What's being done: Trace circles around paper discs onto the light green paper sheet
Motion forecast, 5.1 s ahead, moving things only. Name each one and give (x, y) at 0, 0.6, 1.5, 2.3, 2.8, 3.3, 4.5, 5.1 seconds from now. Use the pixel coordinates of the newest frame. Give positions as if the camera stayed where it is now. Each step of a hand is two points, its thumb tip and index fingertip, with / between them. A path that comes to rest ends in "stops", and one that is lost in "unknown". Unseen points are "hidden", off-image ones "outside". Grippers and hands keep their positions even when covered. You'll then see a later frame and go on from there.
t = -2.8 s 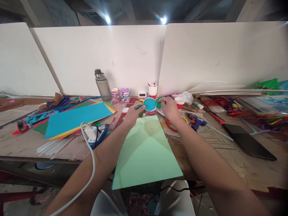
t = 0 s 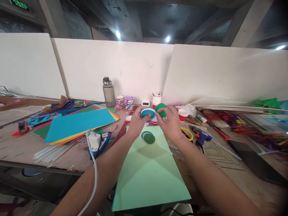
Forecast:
blue disc with white rim: (148, 113) (149, 114) (148, 117) (147, 113) (148, 114) (148, 115) (155, 119) (156, 129)
bright green paper disc: (161, 109) (161, 111) (160, 112) (160, 109) (161, 108) (161, 110) (164, 114) (161, 116)
left hand: (154, 115)/(149, 110) (154, 113)/(150, 111) (154, 113)/(150, 113) (152, 113)/(148, 112) (154, 114)/(149, 113) (154, 114)/(150, 112) (148, 112)/(148, 114) (150, 142)/(149, 130)
right hand: (157, 113)/(158, 114) (158, 114)/(159, 116) (157, 114)/(158, 118) (155, 114)/(156, 113) (156, 113)/(157, 113) (157, 113)/(157, 115) (160, 114)/(161, 120) (163, 118)/(159, 117)

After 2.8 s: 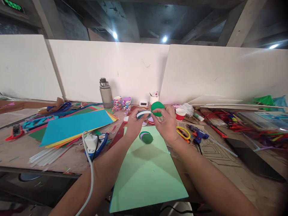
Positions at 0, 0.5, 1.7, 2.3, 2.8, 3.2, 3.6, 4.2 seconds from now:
blue disc with white rim: (144, 114) (145, 115) (152, 119) (154, 129) stops
bright green paper disc: (158, 108) (158, 109) (162, 114) (158, 116) (155, 123) (150, 134) (155, 119) (151, 118)
dark green and purple disc stack: (147, 138) (147, 138) (147, 138) (147, 138) (146, 138) (146, 130) (146, 140) (145, 142)
left hand: (150, 114)/(146, 113) (151, 114)/(147, 112) (146, 112)/(146, 114) (148, 142)/(147, 130) (147, 141)/(146, 134) (149, 131)/(147, 129) (151, 134)/(148, 133) (154, 119)/(149, 121)
right hand: (153, 113)/(153, 113) (153, 113)/(154, 115) (157, 114)/(158, 120) (160, 118)/(157, 116) (157, 125)/(152, 128) (152, 131)/(156, 135) (161, 118)/(160, 121) (154, 114)/(150, 114)

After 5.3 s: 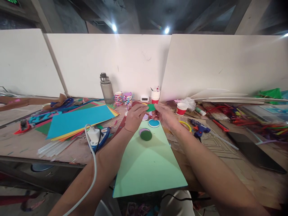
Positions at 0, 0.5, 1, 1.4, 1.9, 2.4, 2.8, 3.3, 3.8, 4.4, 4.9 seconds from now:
left hand: (146, 110)/(149, 110) (149, 107)/(147, 109) (149, 107)/(147, 109) (144, 102)/(148, 108) (151, 107)/(148, 108) (150, 107)/(148, 109) (150, 108)/(147, 110) (143, 100)/(148, 107) (150, 108)/(149, 108) stops
right hand: (154, 103)/(153, 111) (153, 108)/(153, 111) (153, 108)/(153, 110) (153, 107)/(155, 109) (152, 107)/(154, 110) (153, 106)/(154, 111) (153, 106)/(155, 110) (152, 106)/(155, 110) (150, 109)/(155, 113) (156, 103)/(154, 110) (151, 107)/(153, 111)

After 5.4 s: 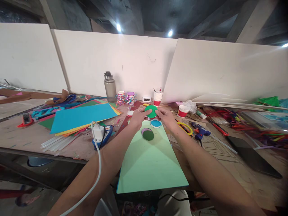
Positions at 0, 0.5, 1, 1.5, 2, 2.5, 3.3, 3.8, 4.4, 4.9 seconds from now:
blue disc with white rim: (156, 124) (156, 124) (156, 124) (157, 125) (156, 117) (157, 114) hidden hidden hidden hidden
bright green paper disc: (151, 112) (157, 113) (157, 122) (156, 122) (155, 116) (156, 113) (153, 115) (152, 116) stops
bright green paper disc: hidden (147, 112) (150, 130) stops
left hand: (155, 110)/(152, 112) (151, 111)/(147, 111) (153, 124)/(145, 126) (154, 127)/(152, 125) (155, 116)/(152, 117) (157, 112)/(153, 115) (148, 106)/(157, 110) (146, 106)/(156, 111) stops
right hand: (155, 110)/(156, 115) (157, 112)/(160, 117) (158, 122)/(160, 121) (157, 124)/(159, 121) (155, 112)/(158, 112) (157, 110)/(158, 112) (155, 115)/(157, 109) (154, 115)/(150, 111) (154, 118)/(152, 112) (157, 115)/(154, 113)

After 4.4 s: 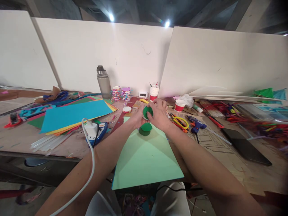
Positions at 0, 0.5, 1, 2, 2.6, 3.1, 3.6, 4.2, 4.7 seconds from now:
blue disc with white rim: hidden hidden (142, 114) (143, 126) (142, 131) (143, 132) (141, 119) (140, 108) (141, 110)
bright green paper disc: (148, 112) (146, 113) (152, 121) (160, 115) (158, 115) (166, 104) (166, 102) (157, 109) (153, 117)
bright green paper disc: (146, 127) (146, 127) (146, 127) (156, 119) (153, 119) (160, 105) (161, 103) (152, 111) (149, 120)
left hand: (143, 101)/(152, 107) (142, 102)/(152, 109) (146, 109)/(144, 110) (148, 126)/(144, 124) (146, 131)/(144, 126) (146, 132)/(145, 125) unknown
right hand: (150, 113)/(147, 108) (152, 110)/(149, 108) (152, 118)/(152, 119) (155, 117)/(158, 117) (154, 115)/(156, 116) (162, 102)/(163, 103) (163, 100)/(163, 102) (155, 108)/(154, 109) (150, 117)/(153, 118)

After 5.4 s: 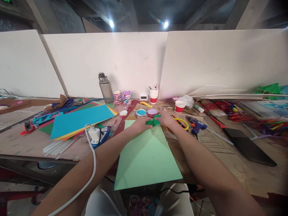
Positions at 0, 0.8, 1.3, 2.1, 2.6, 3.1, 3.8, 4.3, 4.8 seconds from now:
bright green paper disc: (150, 123) (144, 125) (142, 125) hidden hidden hidden hidden hidden hidden
left hand: (152, 126)/(152, 122) (145, 128)/(144, 121) (144, 129)/(143, 125) (154, 130)/(155, 126) (154, 129)/(155, 126) stops

